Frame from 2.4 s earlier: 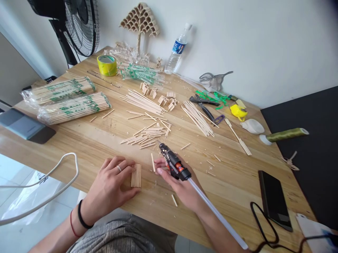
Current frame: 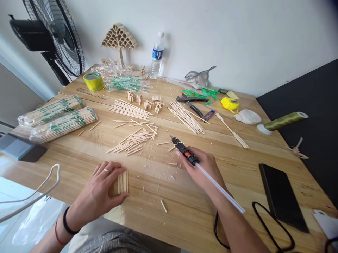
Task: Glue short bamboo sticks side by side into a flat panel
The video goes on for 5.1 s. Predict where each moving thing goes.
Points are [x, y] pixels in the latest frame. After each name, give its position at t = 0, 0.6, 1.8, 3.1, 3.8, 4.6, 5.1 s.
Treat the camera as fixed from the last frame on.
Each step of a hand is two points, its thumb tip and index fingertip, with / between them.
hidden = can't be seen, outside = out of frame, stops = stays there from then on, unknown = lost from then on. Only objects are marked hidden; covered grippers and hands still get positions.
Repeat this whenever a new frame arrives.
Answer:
black hot glue gun: [185, 152] [174, 153] [169, 151] stops
flat panel of short bamboo sticks: [123, 182] [125, 185] [126, 185] [125, 184] [123, 183] [127, 178] [121, 131]
left hand: [125, 188]/[127, 171] [129, 190]/[128, 174] [126, 192]/[128, 175] [125, 196]/[126, 167] [124, 190]/[126, 172] [125, 186]/[133, 167] [121, 136]/[124, 125]
right hand: [178, 152]/[182, 161] [169, 158]/[169, 160] [137, 194]/[130, 176] [133, 193]/[127, 175] [133, 191]/[128, 175] [147, 172]/[143, 177] [145, 170]/[140, 176]

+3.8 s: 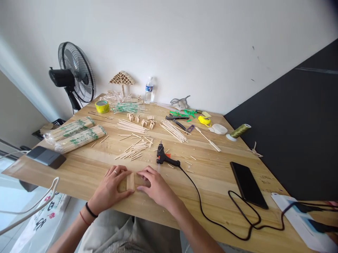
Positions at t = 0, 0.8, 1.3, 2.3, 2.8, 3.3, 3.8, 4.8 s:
black hot glue gun: [163, 156] [163, 156] [163, 156] [163, 156] [170, 146] [153, 137] [158, 144] [163, 143]
flat panel of short bamboo sticks: [130, 182] [135, 172] [128, 141] [128, 142] [128, 142] [129, 145] stops
short bamboo stick: hidden hidden hidden hidden [167, 140] [146, 133] [153, 140] [159, 139]
left hand: [131, 187]/[133, 173] [134, 179]/[139, 165] [128, 144]/[130, 137] [127, 146]/[130, 137] [127, 143]/[130, 140] [128, 150]/[131, 138] [129, 149]/[131, 141] [129, 152]/[132, 143]
right hand: [138, 189]/[134, 175] [149, 171]/[146, 173] [147, 168]/[143, 173] [170, 159]/[170, 153] [170, 153]/[171, 148] [146, 140]/[147, 146] [150, 145]/[150, 149] [156, 144]/[156, 147]

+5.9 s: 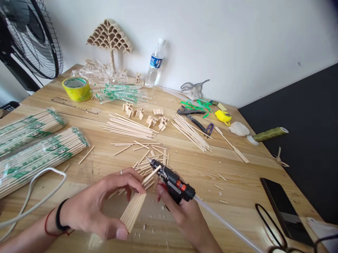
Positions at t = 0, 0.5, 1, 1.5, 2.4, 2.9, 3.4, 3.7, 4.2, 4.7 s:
black hot glue gun: [173, 183] [187, 179] [172, 195] [171, 196] [170, 196] [172, 195] [172, 196] [174, 195] [174, 193] [175, 190]
flat panel of short bamboo sticks: [133, 211] [129, 170] [132, 171] [132, 173] [133, 174] stops
left hand: [127, 247]/[145, 197] [131, 182]/[135, 160] [130, 184]/[134, 161] [130, 189]/[135, 166] [130, 190]/[136, 167] [131, 189]/[136, 167] [130, 189]/[136, 168] [130, 189]/[136, 168] stops
right hand: [160, 184]/[159, 187] [172, 179]/[171, 191] [159, 202]/[154, 195] [157, 201]/[153, 195] [154, 198]/[149, 196] [155, 195]/[155, 200] [155, 197]/[154, 201] [156, 195]/[161, 208] [157, 192]/[168, 207] [158, 191]/[173, 207]

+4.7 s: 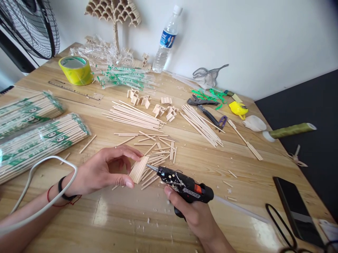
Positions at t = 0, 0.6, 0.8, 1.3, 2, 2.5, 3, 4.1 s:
black hot glue gun: [184, 186] [186, 184] [186, 183] [193, 176] [175, 150] [165, 147] [173, 149] [177, 190]
flat panel of short bamboo sticks: [138, 169] [139, 171] [139, 172] [138, 171] [135, 172] [131, 184] [133, 179] [139, 175]
left hand: [135, 186]/[144, 161] [135, 188]/[144, 162] [135, 189]/[144, 162] [133, 185]/[141, 162] [133, 187]/[140, 165] [131, 200]/[139, 176] [134, 195]/[139, 171] [141, 191]/[144, 165]
right hand: [165, 186]/[181, 204] [166, 182]/[177, 199] [168, 181]/[176, 199] [173, 173]/[175, 182] [157, 152]/[171, 158] [150, 152]/[163, 154] [155, 153]/[164, 151] [145, 192]/[155, 168]

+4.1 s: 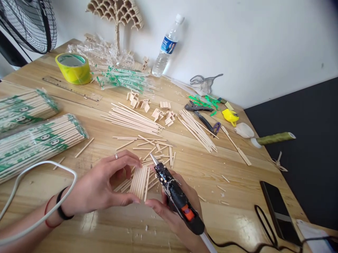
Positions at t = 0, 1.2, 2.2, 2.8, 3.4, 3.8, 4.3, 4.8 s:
black hot glue gun: [177, 197] [173, 197] [172, 175] [173, 178] stops
flat panel of short bamboo sticks: [139, 183] [139, 184] [103, 242] [104, 241] [104, 237] stops
left hand: [141, 199]/[144, 171] [140, 198]/[145, 174] [104, 250]/[113, 218] [106, 248]/[112, 218] [112, 245]/[113, 216] outside/[105, 211] [104, 248]/[105, 217] [104, 245]/[105, 219]
right hand: [145, 199]/[154, 173] [143, 201]/[154, 182] [179, 183]/[174, 172] [125, 244]/[118, 211] [121, 241]/[112, 216] [121, 248]/[116, 209] [116, 248]/[114, 209] [118, 241]/[112, 210]

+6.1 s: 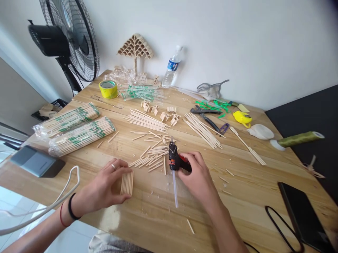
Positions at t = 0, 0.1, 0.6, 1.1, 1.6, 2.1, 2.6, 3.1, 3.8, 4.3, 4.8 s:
black hot glue gun: [176, 158] [182, 153] [186, 152] [180, 161] [182, 161] [174, 164] [174, 167] [174, 167] [175, 166] stops
flat panel of short bamboo sticks: [127, 183] [130, 167] [146, 142] [146, 144] [146, 145] [147, 148] stops
left hand: [128, 190]/[134, 171] [132, 176]/[136, 157] [146, 147]/[149, 139] [146, 151]/[149, 140] [146, 153]/[145, 145] [145, 157]/[135, 155] [146, 159]/[136, 156] stops
right hand: [181, 166]/[177, 156] [183, 164]/[183, 152] [177, 152]/[175, 159] [169, 159]/[168, 167] [171, 158]/[169, 170] [163, 161]/[160, 167] [161, 165]/[162, 172] [160, 165]/[164, 173] [161, 165]/[163, 172] [163, 165]/[165, 174] [164, 165]/[166, 174]

